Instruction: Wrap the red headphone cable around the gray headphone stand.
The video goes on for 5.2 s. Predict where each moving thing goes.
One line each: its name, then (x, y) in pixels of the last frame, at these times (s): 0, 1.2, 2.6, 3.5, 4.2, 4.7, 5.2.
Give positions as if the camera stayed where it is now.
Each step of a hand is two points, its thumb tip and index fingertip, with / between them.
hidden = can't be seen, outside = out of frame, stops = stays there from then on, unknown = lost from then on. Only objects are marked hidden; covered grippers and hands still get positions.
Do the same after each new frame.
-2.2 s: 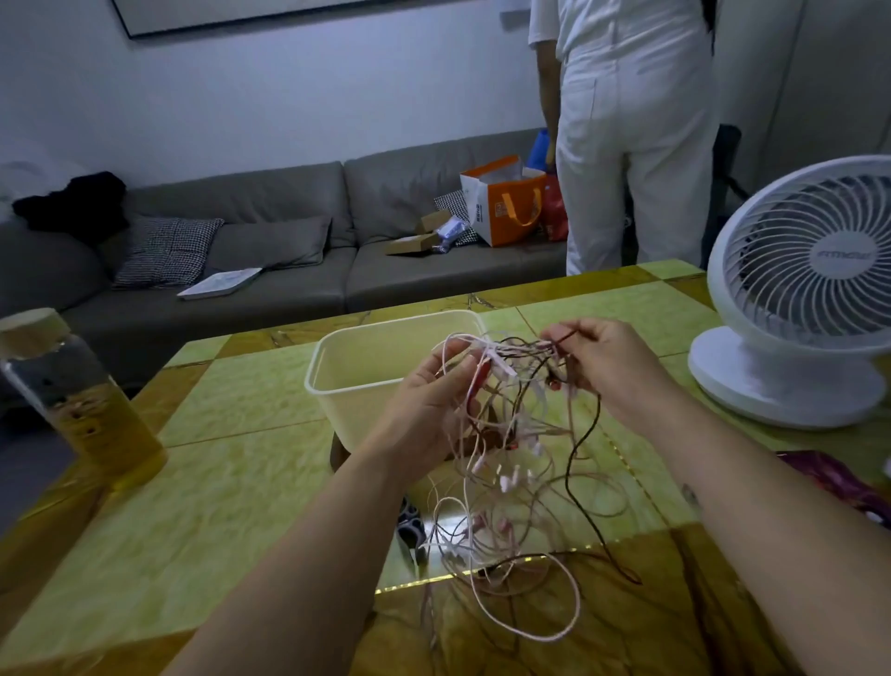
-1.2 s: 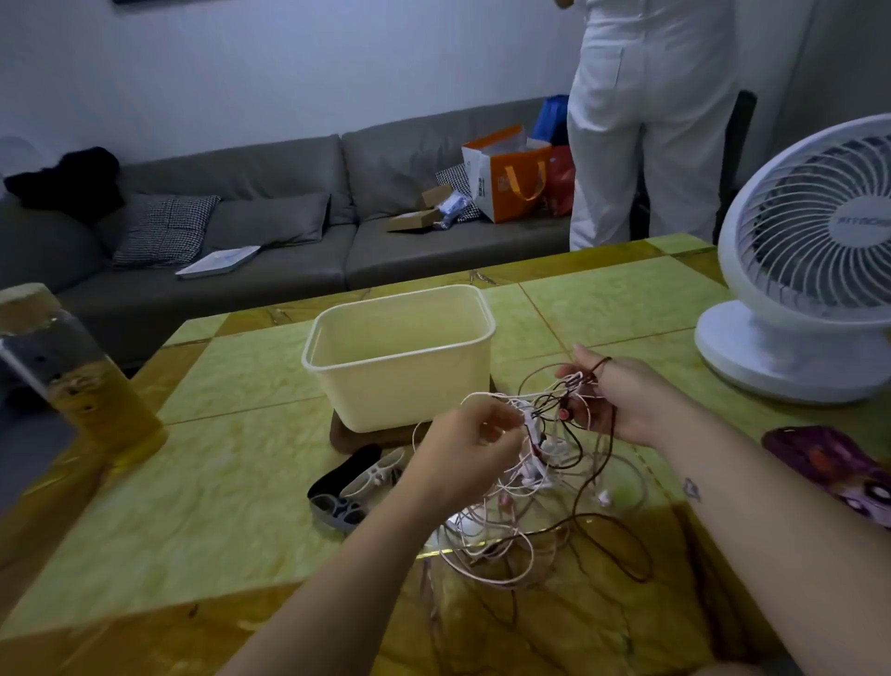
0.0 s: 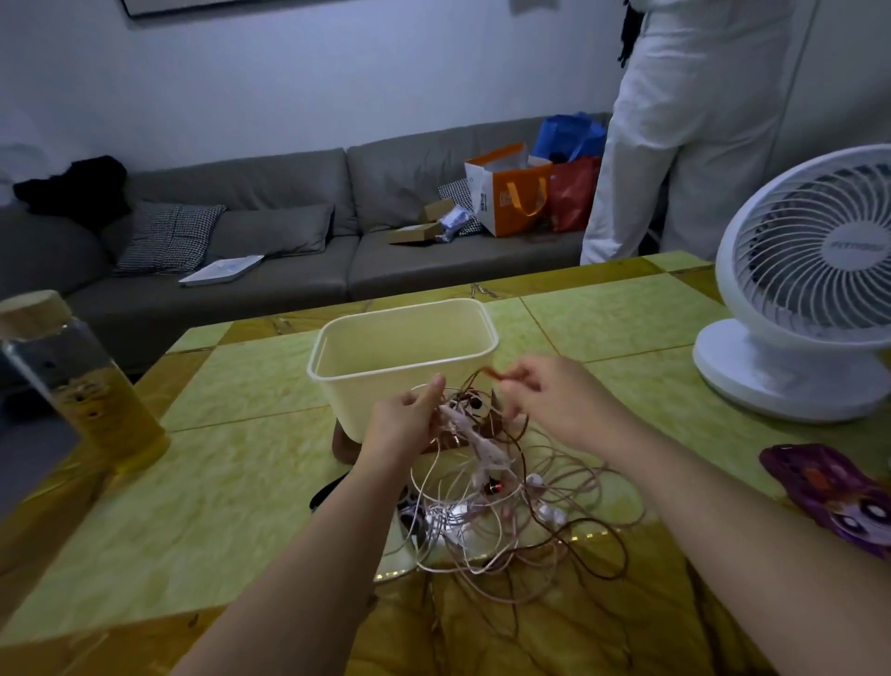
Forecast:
red earphone cable: (508, 439) (518, 402) (521, 431) (510, 439) (486, 441) (478, 448) (493, 448)
tangle of white and pink earphones: (490, 495) (503, 493) (500, 494) (496, 505) (485, 505) (472, 506) (479, 510)
left hand: (440, 373)/(443, 413) (465, 390)/(476, 400) (491, 393)/(489, 397) (478, 399)/(485, 404) (424, 417)/(430, 420) (404, 408)/(432, 418) (440, 453)/(447, 425)
right hand: (497, 383)/(494, 388) (520, 360)/(519, 362) (500, 403)/(485, 373) (494, 416)/(482, 397) (490, 405)/(489, 406) (491, 405)/(511, 444) (477, 400)/(481, 403)

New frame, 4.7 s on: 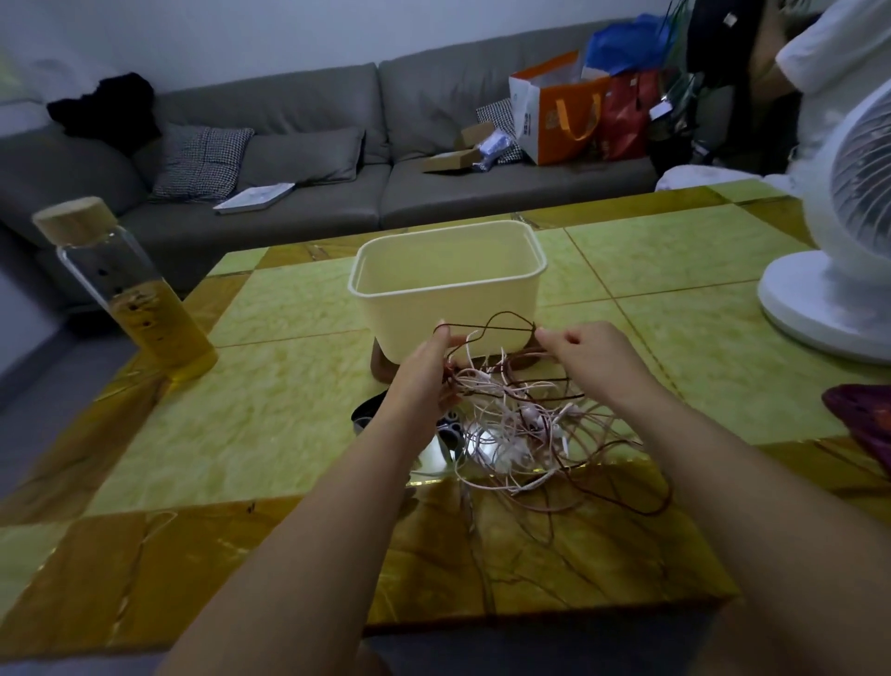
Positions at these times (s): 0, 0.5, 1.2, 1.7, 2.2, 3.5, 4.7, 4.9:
red earphone cable: (522, 369) (538, 369) (532, 411) (536, 416) (543, 417) (516, 350) (533, 399) (542, 364)
tangle of white and pink earphones: (512, 425) (520, 426) (515, 430) (514, 429) (512, 430) (508, 409) (527, 412) (527, 412)
left hand: (447, 326)/(475, 338) (483, 371)/(490, 345) (494, 369)/(498, 353) (488, 360)/(496, 347) (507, 368)/(504, 362) (387, 331)/(382, 335) (497, 350)/(504, 348) (511, 310)/(524, 302)
right hand: (538, 326)/(557, 367) (524, 319)/(528, 324) (492, 364)/(488, 350) (493, 363)/(490, 354) (500, 364)/(497, 359) (578, 303)/(583, 313) (561, 415)/(566, 401) (522, 328)/(529, 307)

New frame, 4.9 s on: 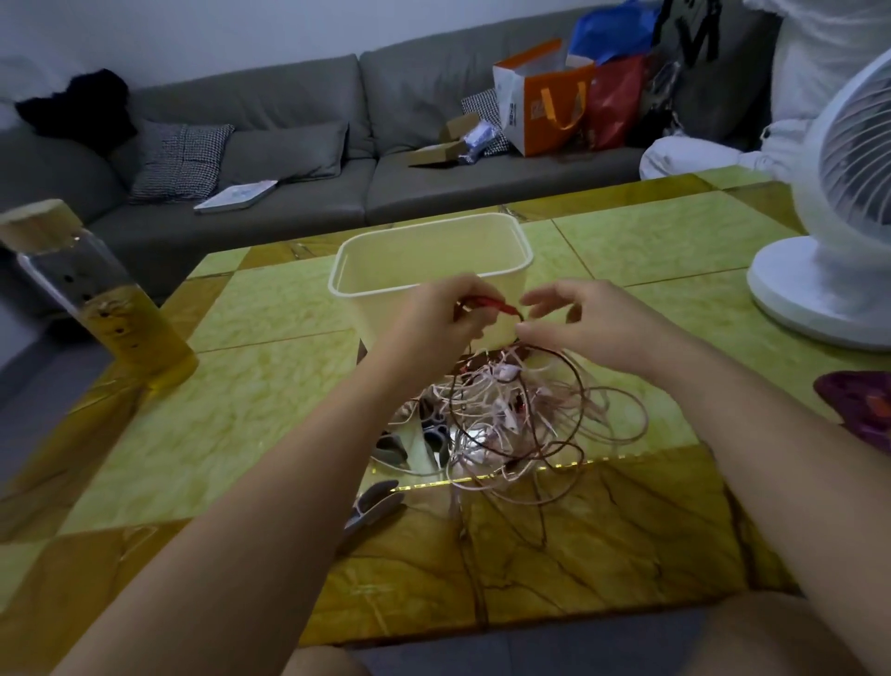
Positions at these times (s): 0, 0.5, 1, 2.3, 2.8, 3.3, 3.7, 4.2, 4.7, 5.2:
red earphone cable: (529, 362) (499, 291) (511, 307) (523, 288) (546, 267) (560, 274) (550, 340) (553, 290) (577, 332) (544, 368)
tangle of white and pink earphones: (501, 418) (501, 418) (501, 418) (523, 418) (512, 423) (508, 410) (508, 427) (512, 426) (495, 417) (484, 424)
left hand: (496, 307)/(509, 298) (377, 195)/(379, 187) (385, 294)/(386, 285) (498, 392)/(489, 403) (417, 393)/(421, 389) (433, 377)/(452, 347) (440, 366)/(483, 341) (488, 367)/(493, 377) (449, 354)/(445, 355) (384, 264)/(418, 211)
right hand: (508, 325)/(514, 303) (601, 304)/(601, 324) (683, 291)/(653, 294) (540, 215)/(547, 242) (615, 161)/(595, 197) (582, 175)/(573, 196) (522, 303)/(524, 261) (535, 240)/(540, 208) (586, 291)/(588, 275) (542, 310)/(563, 314)

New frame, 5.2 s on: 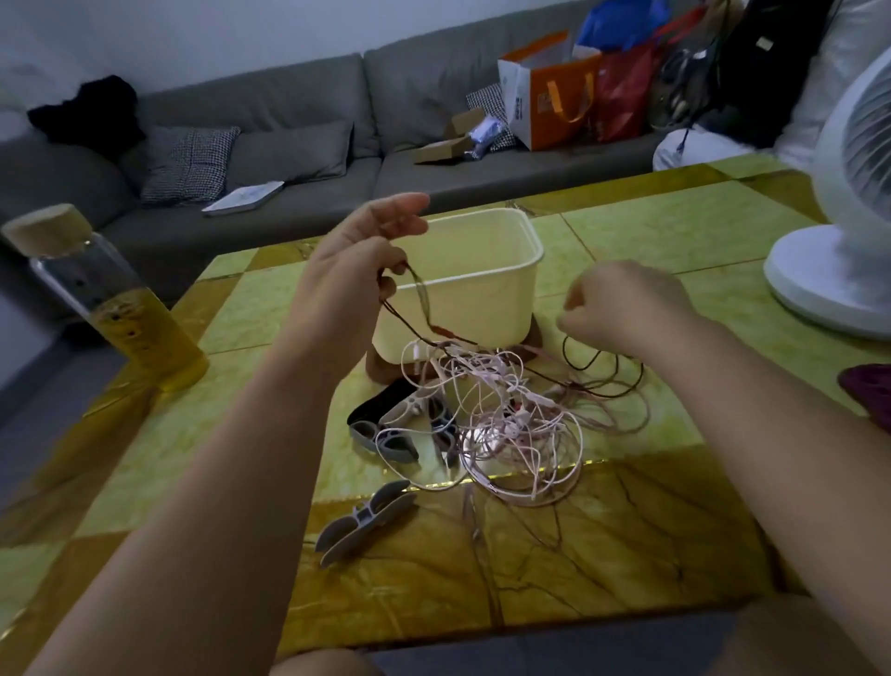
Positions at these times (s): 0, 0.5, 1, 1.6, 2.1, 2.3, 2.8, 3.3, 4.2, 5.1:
red earphone cable: (557, 365) (528, 275) (581, 306) (585, 354) (591, 382) (583, 379) (583, 412) (556, 435) (561, 409) (566, 398)
tangle of white and pink earphones: (508, 421) (508, 421) (498, 401) (515, 405) (516, 429) (508, 431) (483, 438) (498, 440) (495, 421) (500, 417)
left hand: (392, 262)/(426, 207) (423, 314)/(439, 297) (453, 255)/(478, 280) (506, 279)/(517, 270) (499, 354)/(509, 343) (459, 353)/(486, 345) (443, 325)/(462, 348) (478, 360)/(474, 337) (445, 321)/(454, 304) (445, 328)/(431, 292)
right hand: (554, 306)/(575, 309) (520, 222)/(493, 244) (557, 237)/(519, 236) (508, 292)/(515, 319) (526, 306)/(524, 340) (527, 304)/(527, 330) (513, 355)/(502, 358) (464, 374)/(471, 352) (482, 327)/(483, 342) (510, 304)/(509, 323)

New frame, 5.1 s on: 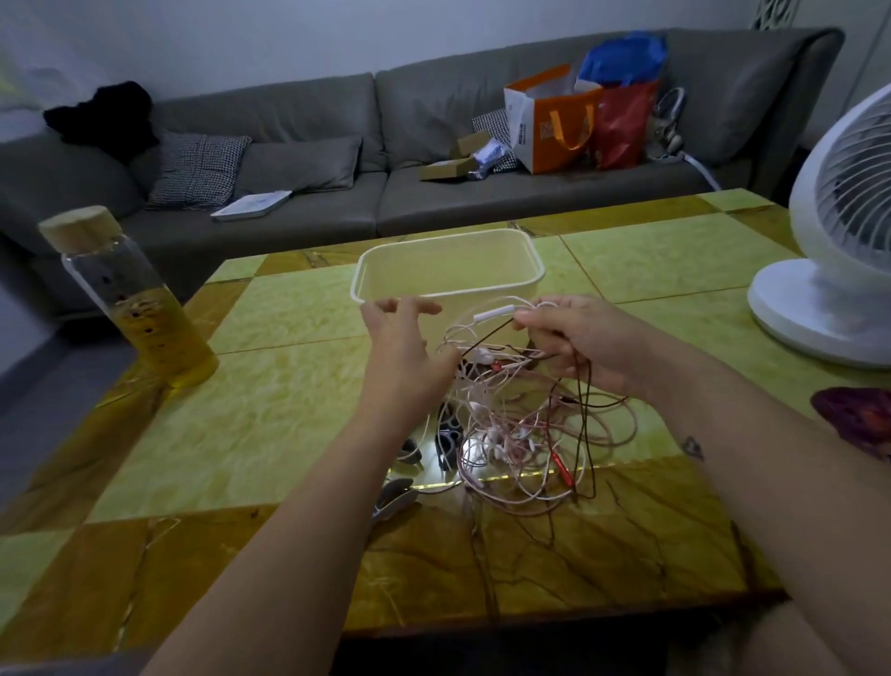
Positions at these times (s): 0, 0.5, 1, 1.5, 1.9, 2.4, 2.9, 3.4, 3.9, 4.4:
red earphone cable: (564, 404) (551, 428) (559, 423) (565, 419) (565, 436) (561, 427) (557, 414) (575, 401) (587, 356) (575, 359)
tangle of white and pink earphones: (504, 418) (505, 428) (504, 424) (505, 427) (504, 433) (505, 431) (502, 429) (497, 430) (493, 427) (501, 437)
left hand: (454, 337)/(442, 303) (474, 336)/(473, 343) (470, 358)/(472, 336) (480, 373)/(476, 348) (486, 368)/(482, 352) (473, 384)/(473, 366) (463, 377)/(470, 369) (443, 355)/(455, 356) (405, 350)/(416, 347) (501, 335)/(513, 311)
right hand: (515, 317)/(514, 334) (472, 353)/(489, 360) (491, 360)/(498, 347) (498, 330)/(511, 363) (476, 394)/(489, 394) (493, 361)/(504, 376) (513, 334)/(506, 349) (523, 352)/(500, 312) (555, 260)/(537, 285) (511, 262)/(499, 293)

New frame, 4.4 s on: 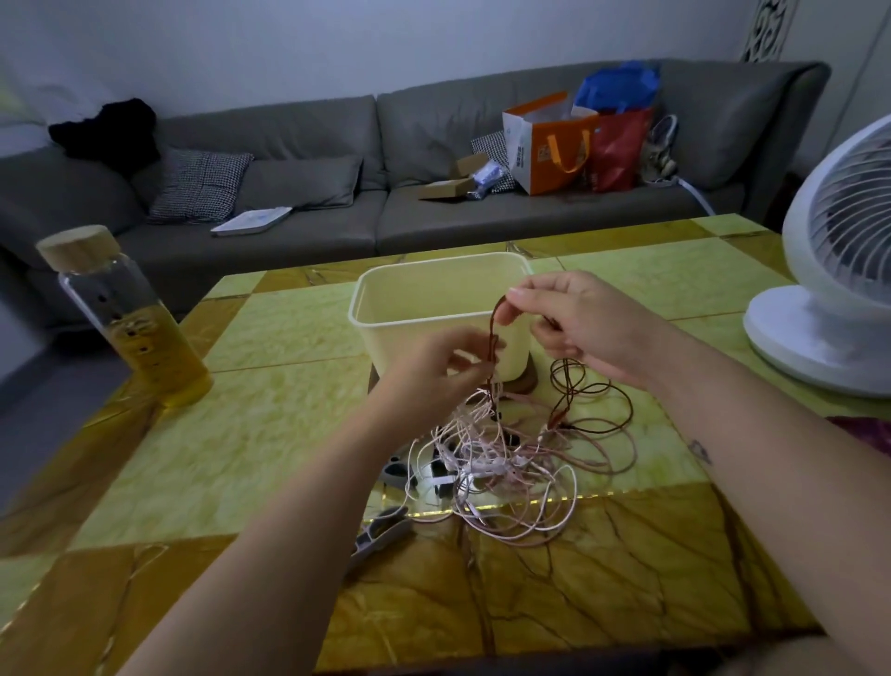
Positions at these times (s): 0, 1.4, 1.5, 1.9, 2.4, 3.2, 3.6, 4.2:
red earphone cable: (574, 390) (576, 388) (577, 402) (577, 438) (558, 388) (553, 402) (585, 425) (580, 438)
left hand: (500, 363)/(512, 339) (419, 341)/(428, 352) (430, 347)/(440, 360) (464, 338)/(464, 375) (464, 373)/(470, 388) (496, 397)/(508, 383) (443, 356)/(458, 342) (399, 337)/(408, 319)
right hand: (510, 292)/(498, 323) (520, 307)/(521, 325) (513, 329)/(511, 343) (468, 370)/(483, 391) (503, 277)/(500, 297) (518, 273)/(529, 289) (508, 355)/(526, 361) (501, 388)/(511, 388)

